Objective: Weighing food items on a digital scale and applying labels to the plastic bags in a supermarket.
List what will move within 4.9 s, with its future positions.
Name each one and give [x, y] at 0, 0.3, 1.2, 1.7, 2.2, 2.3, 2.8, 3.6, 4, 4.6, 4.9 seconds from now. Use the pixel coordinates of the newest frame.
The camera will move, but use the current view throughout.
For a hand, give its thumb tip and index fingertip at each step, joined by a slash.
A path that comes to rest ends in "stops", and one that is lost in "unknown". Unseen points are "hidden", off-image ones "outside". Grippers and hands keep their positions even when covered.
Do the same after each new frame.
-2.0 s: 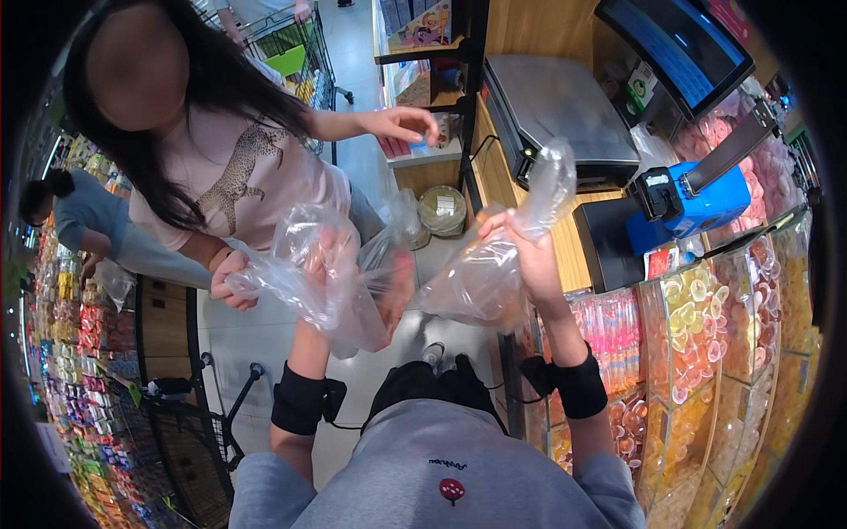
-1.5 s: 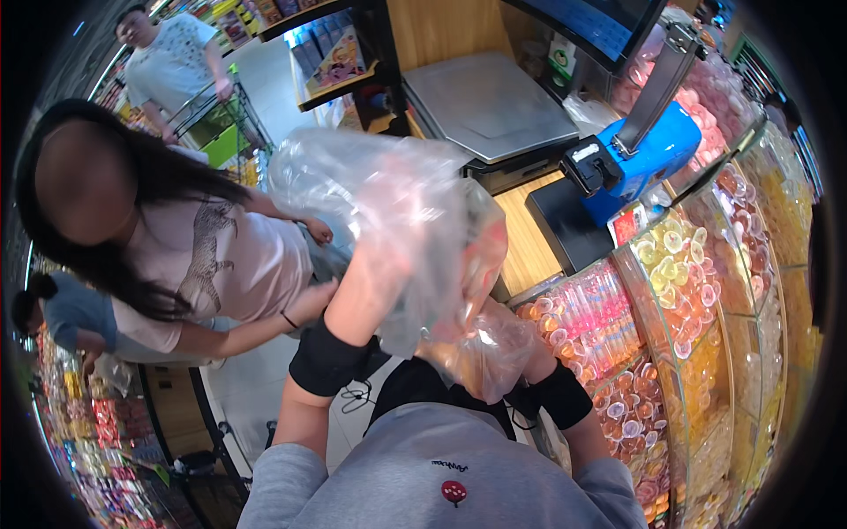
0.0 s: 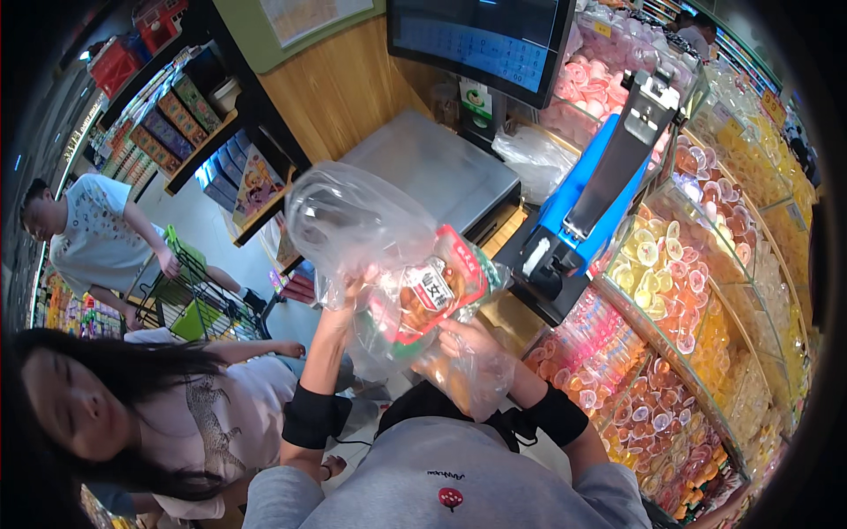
clear plastic bag of orange snacks: [470, 370] [478, 326] [469, 298] [477, 308] [472, 310] [472, 313] [493, 340] [638, 418] [630, 425] [640, 408] [607, 439]
clear plastic bag of red and green packets: [404, 271] [395, 200] [433, 208] [428, 207] [422, 211] [424, 217] [375, 256] [537, 348] [584, 341] [584, 334] [584, 334]
red snack packet: [434, 287] [412, 224] [438, 236] [439, 219] [417, 220] [417, 225] [386, 282] hidden hidden hidden hidden
left hand: [368, 271]/[362, 257] [346, 174]/[360, 171] [388, 159]/[401, 161] [393, 222]/[421, 210] [383, 215]/[397, 199] [382, 204]/[397, 196] [307, 229]/[330, 213] [538, 332]/[555, 338] [569, 351]/[569, 339] [628, 434]/[645, 325] [639, 433]/[665, 375]
right hand: [443, 321]/[440, 325] [454, 305]/[440, 300] [451, 246]/[441, 229] [460, 243]/[459, 224] [452, 241]/[458, 220] [450, 244]/[458, 224] [460, 296]/[459, 287] [730, 387]/[706, 387] [757, 395]/[740, 375] [733, 390]/[732, 369] [654, 388]/[673, 351]

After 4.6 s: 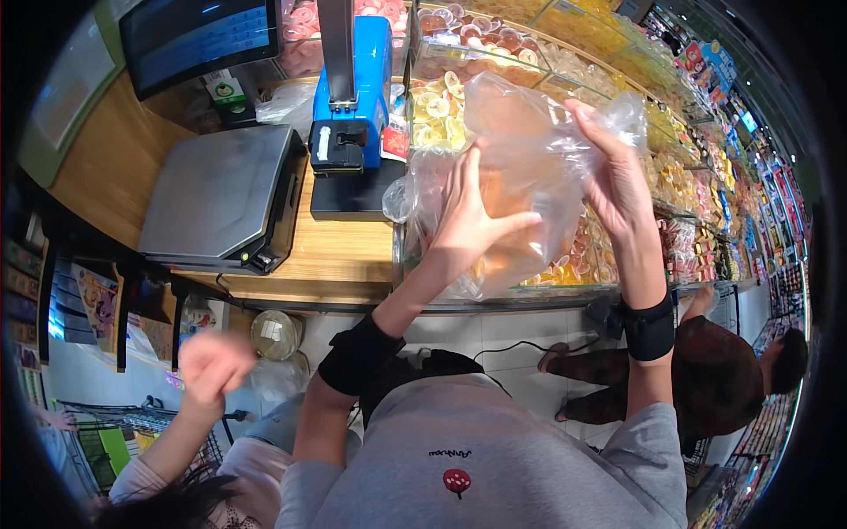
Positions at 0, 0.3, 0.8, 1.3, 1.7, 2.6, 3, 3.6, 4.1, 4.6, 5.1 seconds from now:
clear plastic bag of orange snacks: [523, 198] [520, 243] [485, 264] [415, 290] [389, 315] [179, 212] [200, 174] [183, 173] stops
left hand: [534, 226]/[470, 142] [543, 218]/[523, 166] [416, 205]/[426, 188] [381, 255]/[396, 232] [339, 280]/[343, 268] [143, 175]/[149, 162] [205, 154]/[208, 142] [166, 217]/[143, 207] [185, 250]/[171, 243] [192, 248]/[179, 244] [181, 239]/[169, 238]
right hand: [585, 114]/[571, 106] [511, 159]/[504, 128] [537, 248]/[500, 237] [472, 280]/[461, 256] [457, 294]/[409, 289] [288, 284]/[277, 247] [283, 244]/[274, 241] [292, 250]/[286, 252] [306, 252]/[300, 254] [308, 250]/[302, 253] [306, 245]/[300, 249]

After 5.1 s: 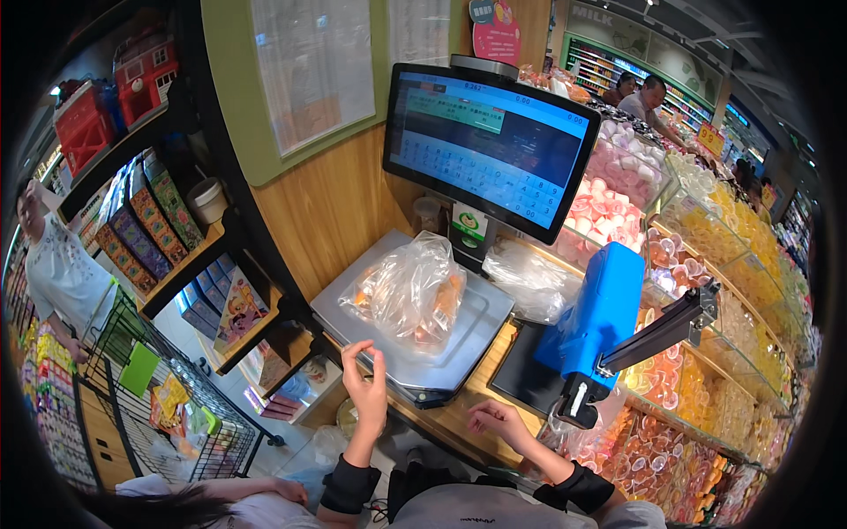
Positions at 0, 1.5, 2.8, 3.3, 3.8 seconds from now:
clear plastic bag of orange snacks: [410, 294] [423, 305] [430, 320] [427, 312] [424, 305]
left hand: [380, 354]/[369, 345] [370, 269]/[365, 252] [421, 298]/[413, 298] [382, 274]/[374, 268] [387, 278]/[383, 259]
right hand: [477, 414]/[469, 413] [404, 360]/[390, 341] [479, 283]/[477, 278] [491, 293]/[492, 283] [502, 293]/[500, 286]

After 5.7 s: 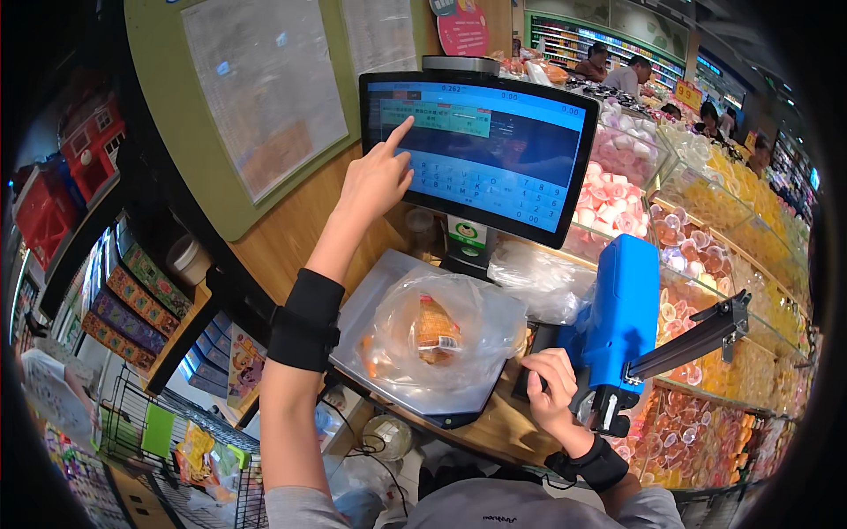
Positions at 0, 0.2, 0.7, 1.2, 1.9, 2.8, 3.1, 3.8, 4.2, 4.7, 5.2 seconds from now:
clear plastic bag of orange snacks: [439, 337] [439, 337] [439, 337] [439, 337] [439, 337] [403, 318] [391, 311] [387, 305] [387, 305] [391, 312] [455, 385]
white price label: hidden hidden hidden hidden hidden [475, 382] [445, 347] [431, 309] hidden hidden hidden
left hand: [408, 172]/[395, 175] [419, 165]/[407, 170] [376, 194]/[366, 196] [369, 405]/[369, 403] [397, 438]/[389, 432] [353, 289]/[356, 297] [339, 281]/[343, 285] [350, 272]/[357, 275] [355, 279]/[362, 274] [367, 285]/[378, 278] [410, 361]/[409, 357]

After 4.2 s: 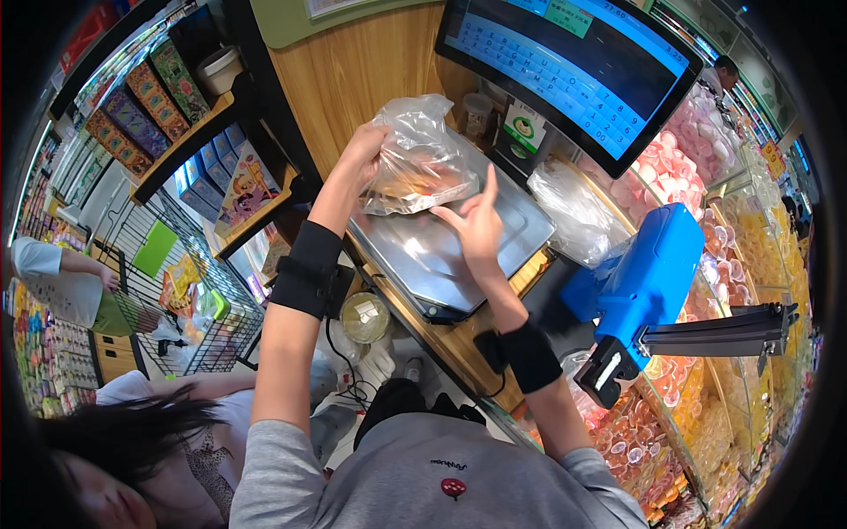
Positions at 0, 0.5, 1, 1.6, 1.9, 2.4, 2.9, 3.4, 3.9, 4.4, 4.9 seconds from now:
clear plastic bag of orange snacks: [417, 161] [419, 168] [473, 220] [483, 423] [478, 373] [514, 361] [494, 426] [523, 493] [518, 479] [563, 492] [606, 473]
white price label: hidden hidden hidden hidden hidden [507, 388] [468, 458] [515, 487] [511, 481] [540, 474] [577, 462]
left hand: [393, 128]/[402, 126] [404, 137]/[417, 134] [427, 190]/[428, 187] [467, 440]/[471, 361] [476, 369]/[475, 346] [507, 357]/[509, 330] [470, 401]/[469, 370] [541, 423]/[546, 402] [485, 440]/[505, 432] [530, 491]/[578, 440] [585, 410]/[595, 411]
right hand: [436, 210]/[488, 176] [463, 193]/[460, 199] [462, 295]/[529, 222] [485, 386]/[494, 375] [481, 387]/[508, 343] [508, 355]/[503, 345] [475, 438]/[496, 395] [501, 448]/[494, 454] [493, 450]/[489, 447] [527, 452]/[520, 435] [595, 413]/[599, 406]

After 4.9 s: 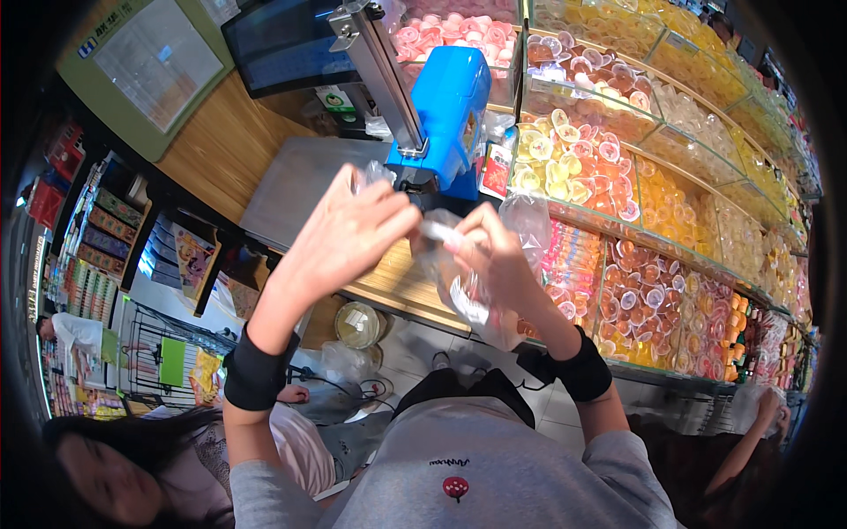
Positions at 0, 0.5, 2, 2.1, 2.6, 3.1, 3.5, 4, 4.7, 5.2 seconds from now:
clear plastic bag of orange snacks: [470, 284] [398, 251] [334, 386] [321, 384] [304, 385] [279, 372] [207, 354] [207, 354] [207, 354] hidden
clear plastic bag of red and green packets: [525, 231] [525, 231] [525, 231] [525, 231] [517, 271] [527, 252] [487, 332] [390, 374] [384, 383] [350, 381]
white price label: [467, 302] hidden hidden [340, 429] [326, 428] hidden hidden hidden hidden hidden
red snack packet: hidden hidden hidden hidden hidden hidden hidden [367, 371] [362, 359] [360, 353]
left hand: [399, 237]/[400, 229] [388, 189]/[378, 187] [316, 389]/[313, 386] [299, 396]/[299, 395] [281, 393]/[282, 400] [281, 384]/[275, 386] [423, 328]/[432, 326] [339, 349]/[352, 351] [349, 361]/[362, 353] [301, 377]/[312, 367]
right hand: [449, 244]/[458, 239] [415, 227]/[420, 216] [331, 379]/[322, 367] [379, 333]/[376, 317] [547, 242]/[546, 235] [594, 250]/[603, 246] [529, 358]/[536, 341] [450, 372]/[432, 369] [367, 370]/[369, 371] [373, 346]/[376, 325]

